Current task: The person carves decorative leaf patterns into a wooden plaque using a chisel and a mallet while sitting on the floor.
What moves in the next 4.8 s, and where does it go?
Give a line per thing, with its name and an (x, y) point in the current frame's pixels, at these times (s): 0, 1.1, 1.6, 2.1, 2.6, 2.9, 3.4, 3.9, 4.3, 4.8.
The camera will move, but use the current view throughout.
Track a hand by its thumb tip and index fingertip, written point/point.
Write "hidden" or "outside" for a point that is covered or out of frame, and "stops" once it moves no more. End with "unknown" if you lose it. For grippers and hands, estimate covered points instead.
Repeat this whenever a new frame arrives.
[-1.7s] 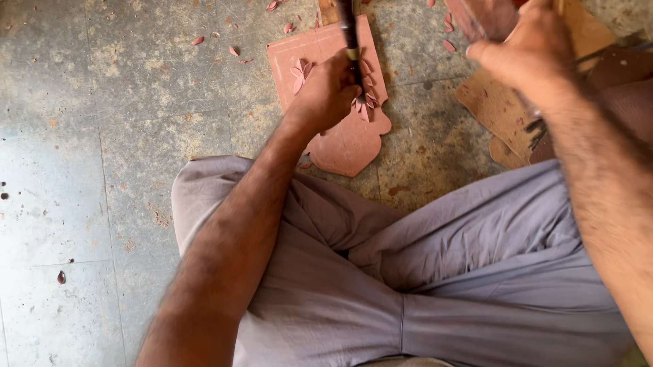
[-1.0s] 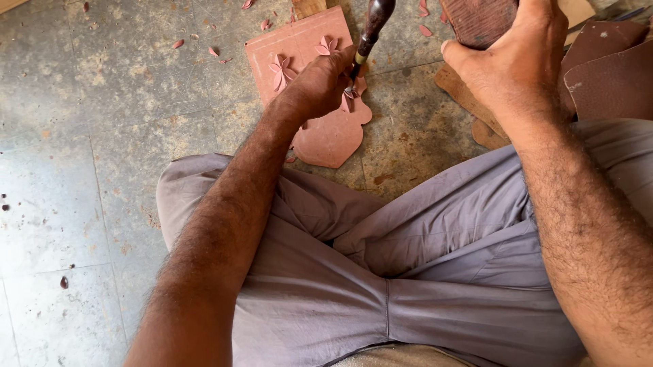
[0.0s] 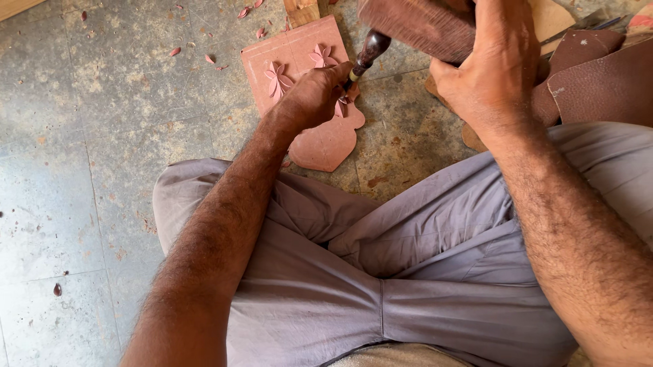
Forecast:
chisel with dark wooden handle and brass ferrule: (361, 65) (358, 71) (350, 60) (350, 59) (355, 64) (369, 85) (346, 57) (351, 66) (357, 75) (350, 81)
flat wooden mallet: (434, 29) (425, 27) (469, 21) (462, 19) (475, 19) (423, 22) (460, 18) (457, 22) (458, 18) (426, 30)
left hand: (339, 91)/(357, 72) (344, 92)/(348, 91) (341, 89)/(350, 82) (339, 91)/(347, 79) (340, 93)/(348, 78) (343, 100)/(357, 84) (337, 81)/(342, 74) (337, 93)/(341, 85) (339, 97)/(350, 90) (326, 101)/(336, 96)
right hand: (436, 55)/outside (438, 47)/outside (441, 41)/outside (439, 42)/outside (442, 36)/outside (424, 55)/outside (433, 45)/outside (433, 49)/outside (432, 39)/outside (420, 71)/(447, 18)

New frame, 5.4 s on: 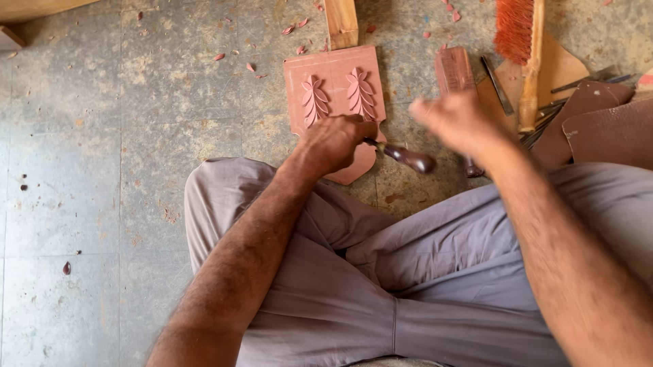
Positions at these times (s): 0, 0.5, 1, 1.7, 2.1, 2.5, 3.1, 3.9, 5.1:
chisel with dark wooden handle and brass ferrule: (393, 152) (384, 176) (349, 165) (338, 155) (342, 155) (341, 148) (337, 143) (336, 142) (368, 155)
left hand: (355, 137)/(372, 138) (359, 145)/(366, 139) (363, 133)/(355, 139) (359, 126)/(353, 132) (361, 125)/(354, 132) (359, 121)/(354, 129) (357, 117)/(352, 125) (357, 117)/(351, 124) (363, 109)/(356, 119)
right hand: (421, 112)/(433, 123) (391, 161)/(388, 153) (341, 165)/(366, 140) (336, 140)/(358, 128) (336, 147)/(363, 132) (336, 140)/(361, 126) (337, 124)/(344, 122) (338, 124)/(344, 120) (364, 154)/(372, 137)

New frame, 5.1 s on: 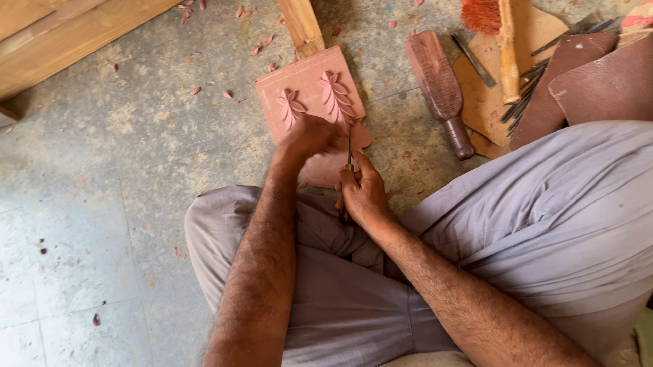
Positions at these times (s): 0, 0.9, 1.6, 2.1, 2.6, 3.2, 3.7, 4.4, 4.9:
chisel with dark wooden handle and brass ferrule: (349, 170) (347, 166) (354, 165) (366, 154) (387, 142) (453, 71) (425, 81) (403, 79) (445, 108)
left hand: (336, 124)/(332, 134) (343, 138)/(341, 140) (333, 106)/(323, 114) (339, 116)/(330, 118) (348, 152)/(341, 135) (364, 165)/(356, 156) (402, 192)/(382, 182) (405, 196)/(397, 178) (400, 217)/(393, 208)
right hand: (344, 171)/(350, 151) (341, 167)/(349, 142) (350, 168)/(356, 146) (362, 156)/(365, 136) (384, 137)/(393, 115) (450, 63)/(453, 42) (411, 80)/(414, 47) (391, 87)/(398, 63) (441, 122)/(449, 91)

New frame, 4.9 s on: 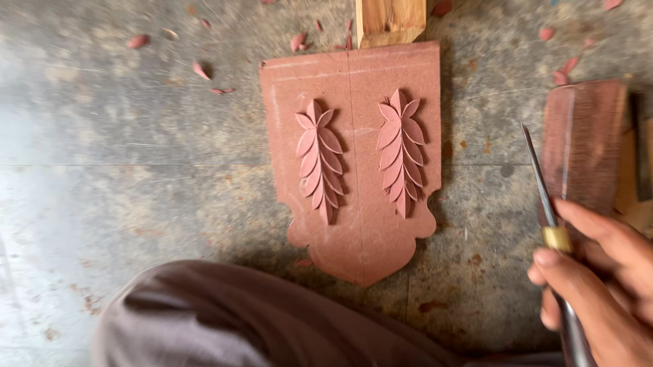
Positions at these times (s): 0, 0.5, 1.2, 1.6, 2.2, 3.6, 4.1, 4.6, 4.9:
chisel with dark wooden handle and brass ferrule: (556, 240) (534, 261) (471, 288) (411, 217) (239, 205) (188, 185) (208, 176) (270, 159) (305, 183)
pink wooden plaque with carved leaves: (356, 158) (356, 158) (356, 158) (356, 158) (356, 158) (356, 158) (356, 158) (358, 162) (390, 162)
left hand: outside/(444, 348) (440, 345)/(425, 335) (433, 309)/(441, 270) (428, 257)/(431, 247) (295, 202)/(297, 202) (244, 180)/(234, 167) (276, 182)/(264, 172) (310, 182)/(304, 171) (331, 211)/(334, 214)
right hand: (549, 263)/(564, 214) (523, 283)/(535, 231) (481, 322)/(456, 290) (478, 264)/(462, 243) (492, 256)/(490, 250) (552, 173)/(615, 157) (508, 170)/(560, 134) (421, 212)/(431, 189) (450, 178)/(482, 122)

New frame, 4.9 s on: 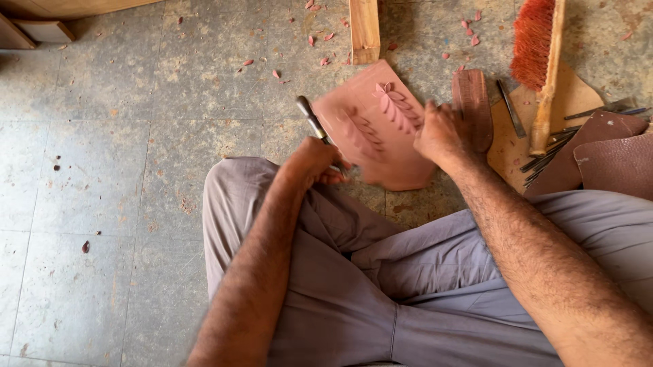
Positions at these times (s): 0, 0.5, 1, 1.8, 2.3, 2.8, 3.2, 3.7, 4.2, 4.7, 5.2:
chisel with dark wooden handle and brass ferrule: (318, 131) (321, 108) (325, 97) (315, 105) (296, 79) (335, 33) (366, 38) (377, 47) (378, 50) (379, 53) (373, 56)
flat wooden mallet: (474, 114) (474, 114) (474, 114) (474, 114) (474, 114) (478, 113) outside hidden hidden hidden hidden
pink wooden plaque with carved leaves: (375, 127) (392, 134) (395, 141) (367, 126) (357, 120) stops
left hand: (334, 151)/(337, 157) (338, 135)/(332, 130) (338, 130)/(332, 124) (334, 130)/(330, 131) (322, 103)/(317, 97) (349, 70)/(349, 56) (365, 63)/(371, 61) (368, 69)/(374, 67) (372, 70)/(373, 68) (370, 73)/(372, 72) (366, 79)/(370, 75)
right hand: (416, 135)/(431, 96) (416, 147)/(435, 128) (431, 162)/(443, 152) (398, 156)/(425, 136) (415, 138)/(438, 122) (465, 133)/(490, 130) (457, 47)/(486, 10) (439, 36)/(457, 3) (440, 31)/(453, 5) (444, 26)/(453, 7) (448, 21)/(454, 9)

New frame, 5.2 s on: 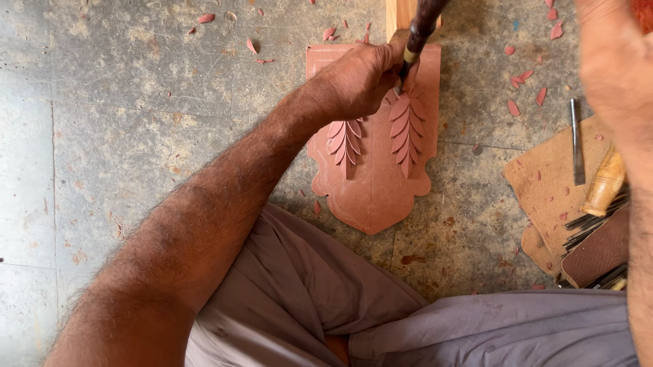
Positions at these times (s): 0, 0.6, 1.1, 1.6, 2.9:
chisel with dark wooden handle and brass ferrule: (414, 47) (402, 47) (401, 43) (400, 45) (366, 87)
left hand: (398, 80)/(405, 77) (392, 81)/(401, 79) (392, 80)/(402, 77) (391, 84)/(401, 78) (386, 88)/(388, 87)
right hand: (564, 36)/(579, 13) (586, 36)/(584, 24) (594, 26)/(581, 24) (570, 10)/(564, 22) (611, 4)/outside

